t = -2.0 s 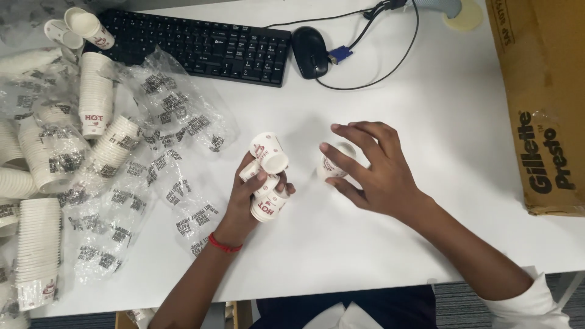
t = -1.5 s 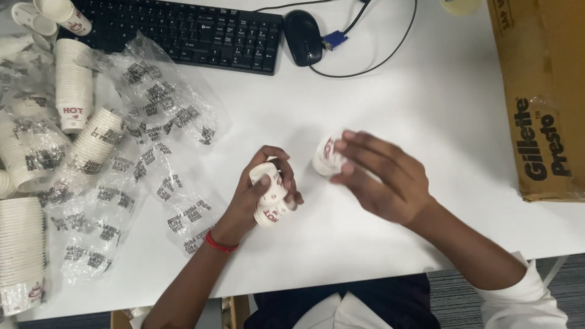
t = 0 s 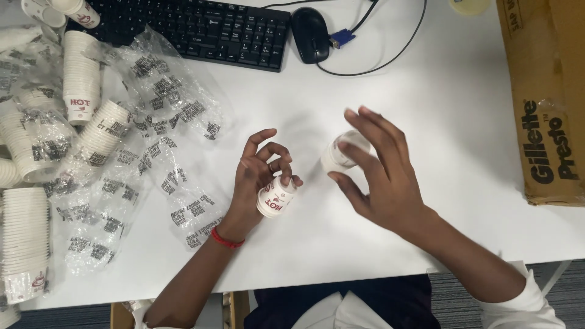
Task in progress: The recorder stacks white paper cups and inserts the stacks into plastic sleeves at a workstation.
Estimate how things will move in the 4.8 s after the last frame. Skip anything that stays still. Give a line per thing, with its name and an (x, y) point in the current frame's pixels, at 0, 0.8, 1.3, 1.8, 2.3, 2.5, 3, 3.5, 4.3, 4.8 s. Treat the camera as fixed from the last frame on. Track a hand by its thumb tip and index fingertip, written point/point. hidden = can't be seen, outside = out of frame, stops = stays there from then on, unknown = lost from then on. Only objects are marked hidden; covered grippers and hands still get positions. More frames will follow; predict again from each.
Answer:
stack of white paper cups: (338, 157) (339, 156) (344, 160) (357, 152) (351, 161) (350, 163) (346, 159) (344, 160) (343, 160) (347, 165)
white paper cup with red print: (276, 197) (351, 144) hidden hidden hidden hidden hidden hidden hidden hidden
white paper cup with red print: (79, 10) (79, 10) (74, 10) (69, 0) outside outside (131, 7) (131, 7) (131, 7) outside
white paper cup with red print: (42, 11) (42, 11) hidden hidden hidden hidden outside outside outside outside
white paper cup with red print: hidden hidden hidden hidden hidden hidden hidden hidden outside (94, 31)
left hand: (244, 161)/(275, 133) (239, 138)/(241, 131) (81, 4)/outside (74, 32)/(48, 21) (84, 5)/outside (86, 4)/outside (69, 11)/outside (83, 21)/(59, 3) (50, 0)/outside (140, 10)/outside
right hand: (332, 173)/(338, 138) (339, 161)/(348, 139) (326, 181)/(372, 143) (334, 170)/(376, 141) (332, 178)/(369, 150) (330, 179)/(367, 152) (328, 175)/(363, 144) (327, 173)/(362, 141) (327, 170)/(366, 143) (331, 176)/(368, 149)

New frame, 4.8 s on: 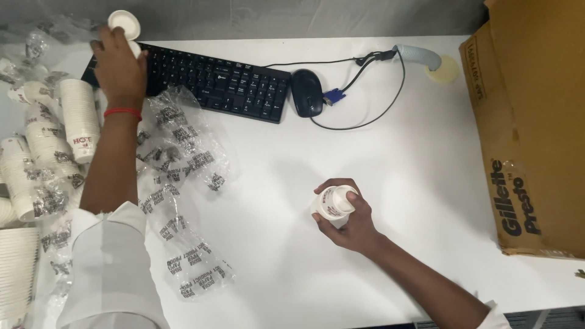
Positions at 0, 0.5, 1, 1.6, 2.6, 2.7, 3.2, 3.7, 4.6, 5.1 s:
white paper cup with red print: (131, 51) (231, 196) (277, 248) (315, 291) (299, 287) (292, 266) (223, 227) stops
white paper cup with red print: (123, 25) (206, 127) (311, 238) (307, 235) (324, 255) (330, 252) (407, 219) (414, 220) stops
white paper cup with red print: (103, 78) (224, 155) (314, 277) (321, 269) hidden hidden hidden hidden hidden hidden
clear printed plastic sleeve: (190, 139) (190, 139) (190, 139) (190, 139) (190, 139) (190, 139) (190, 139) (173, 119) (364, 313) (365, 326)
left hand: (146, 56)/(120, 34) (232, 163)/(202, 118) (337, 298)/(308, 253) (321, 277)/(307, 241) (310, 256)/(320, 245) (302, 262)/(291, 234) (237, 235)/(217, 221) (196, 153)/(196, 152) (357, 297)/(342, 241) (334, 270)/(324, 270)
right hand: (317, 214)/(349, 194) (327, 226)/(391, 203) (328, 297)/(316, 281) (324, 289)/(325, 256) (314, 297)/(312, 282) (320, 284)/(320, 274) (400, 227)/(415, 207) (371, 256)/(385, 246) (353, 269)/(361, 224) (364, 271)/(355, 247)

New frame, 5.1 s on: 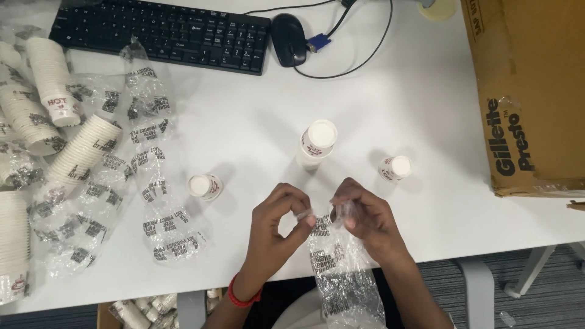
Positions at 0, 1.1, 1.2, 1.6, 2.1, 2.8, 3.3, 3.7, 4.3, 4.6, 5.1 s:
stack of white paper cups: (315, 146) (315, 146) (315, 146) (315, 146) (314, 148) (310, 171) (333, 179) (329, 224) (324, 198) (333, 195) (76, 250)
clear printed plastic sleeve: (342, 265) (389, 265) (366, 264) (415, 233) (328, 129) (309, 169) (335, 183) (329, 218) (323, 196) (331, 196) (74, 250)
left hand: (314, 220)/(304, 220) (307, 210)/(298, 211) (309, 205)/(295, 202) (308, 184)/(320, 176) (287, 166)/(300, 143) (334, 219)/(328, 207) (336, 221)/(331, 213) (340, 225)/(333, 195) (331, 213)/(333, 201) (334, 220)/(354, 229) (90, 276)/(64, 225)
right hand: (344, 219)/(336, 197) (358, 179)/(341, 200) (345, 196)/(339, 185) (360, 184)/(357, 172) (334, 163)/(330, 161) (342, 191)/(353, 193) (364, 199)/(367, 194) (339, 231)/(342, 199) (330, 223)/(339, 210) (337, 214)/(346, 204) (373, 208)/(376, 195)

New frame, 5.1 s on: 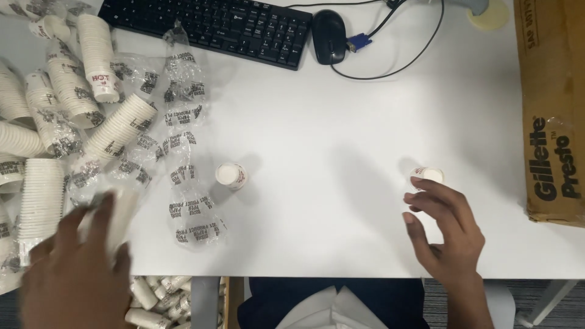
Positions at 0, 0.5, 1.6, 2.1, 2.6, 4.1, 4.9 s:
white paper cup with red print: (427, 177) (408, 179) (365, 183) (363, 179) (361, 175) stops
brown Gillette Presto cardboard box: (553, 110) (553, 110) (553, 110) outside (557, 96) (509, 150) (533, 116)
heap of loose white paper cups: hidden hidden hidden hidden (551, 75) (391, 82) (318, 94)
left hand: (120, 245)/(101, 194) (258, 200)/(241, 153) (359, 219)/(356, 178) (370, 213)/(373, 182) (365, 206)/(366, 180) (342, 196)/(342, 184) (347, 198)/(350, 181)
right hand: (403, 212)/(409, 199) (401, 196)/(407, 174) (569, 203)/outside outside (438, 140)/(435, 124) (360, 171)/(364, 161) (422, 162)/(423, 172)

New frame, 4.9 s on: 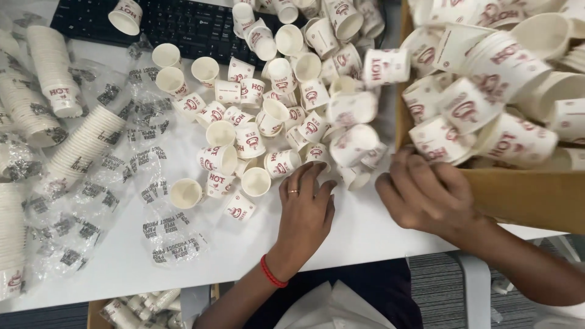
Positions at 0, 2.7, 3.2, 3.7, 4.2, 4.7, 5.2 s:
brown Gillette Presto cardboard box: (498, 123) (559, 99) (572, 110) (545, 129) (478, 143) stops
heap of loose white paper cups: (292, 101) (278, 104) stops
white paper cup with red print: hidden (333, 195) (333, 195) (333, 195) (333, 195) (308, 243) (303, 218)
white paper cup with red print: hidden (362, 136) (362, 136) (362, 136) (362, 136) (352, 159) (339, 149)
left hand: (329, 201)/(331, 184) (557, 184)/outside (560, 241)/outside (428, 182)/(486, 184) (284, 241)/(283, 219) (316, 276)/(314, 240) (309, 224)/(308, 217)

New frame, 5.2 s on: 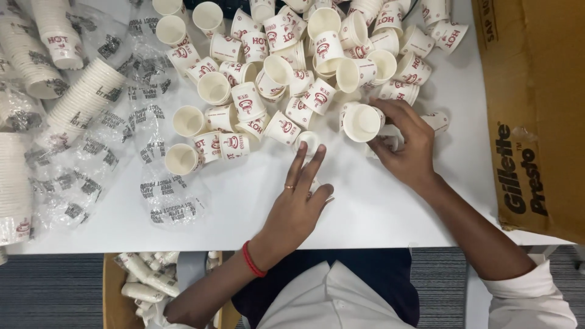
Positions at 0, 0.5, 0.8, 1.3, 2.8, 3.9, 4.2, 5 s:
white paper cup with red print: (320, 190) (283, 163) (305, 129) (324, 146) hidden hidden hidden hidden
white paper cup with red print: (362, 122) (383, 124) (364, 141) (352, 141) hidden hidden hidden hidden
white paper cup with red print: (435, 122) (435, 122) (435, 122) (435, 122) (448, 142) hidden hidden hidden
white paper cup with red print: hidden (368, 174) (368, 174) (368, 174) (341, 160) hidden hidden hidden
white paper cup with red print: hidden hidden hidden hidden (292, 126) (341, 151) (343, 153) hidden
white paper cup with red print: hidden hidden hidden (244, 152) (244, 152) (244, 152) (244, 152) (341, 147)
white paper cup with red print: hidden (360, 110) (360, 110) (360, 110) (360, 110) (360, 110) (373, 106) hidden
left hand: (326, 196)/(326, 189) (254, 162)/(281, 168) (320, 141)/(304, 106) (334, 162)/(315, 118) (350, 182)/(344, 141) (350, 167)/(350, 139) (348, 183)/(343, 137) (345, 174)/(340, 140)
right hand: (366, 138)/(371, 104) (407, 131)/(366, 107) (382, 131)/(367, 120) (347, 158)/(367, 124) (417, 162)/(430, 136) (365, 160)/(365, 121) (365, 131)/(364, 109) (343, 173)/(346, 142)

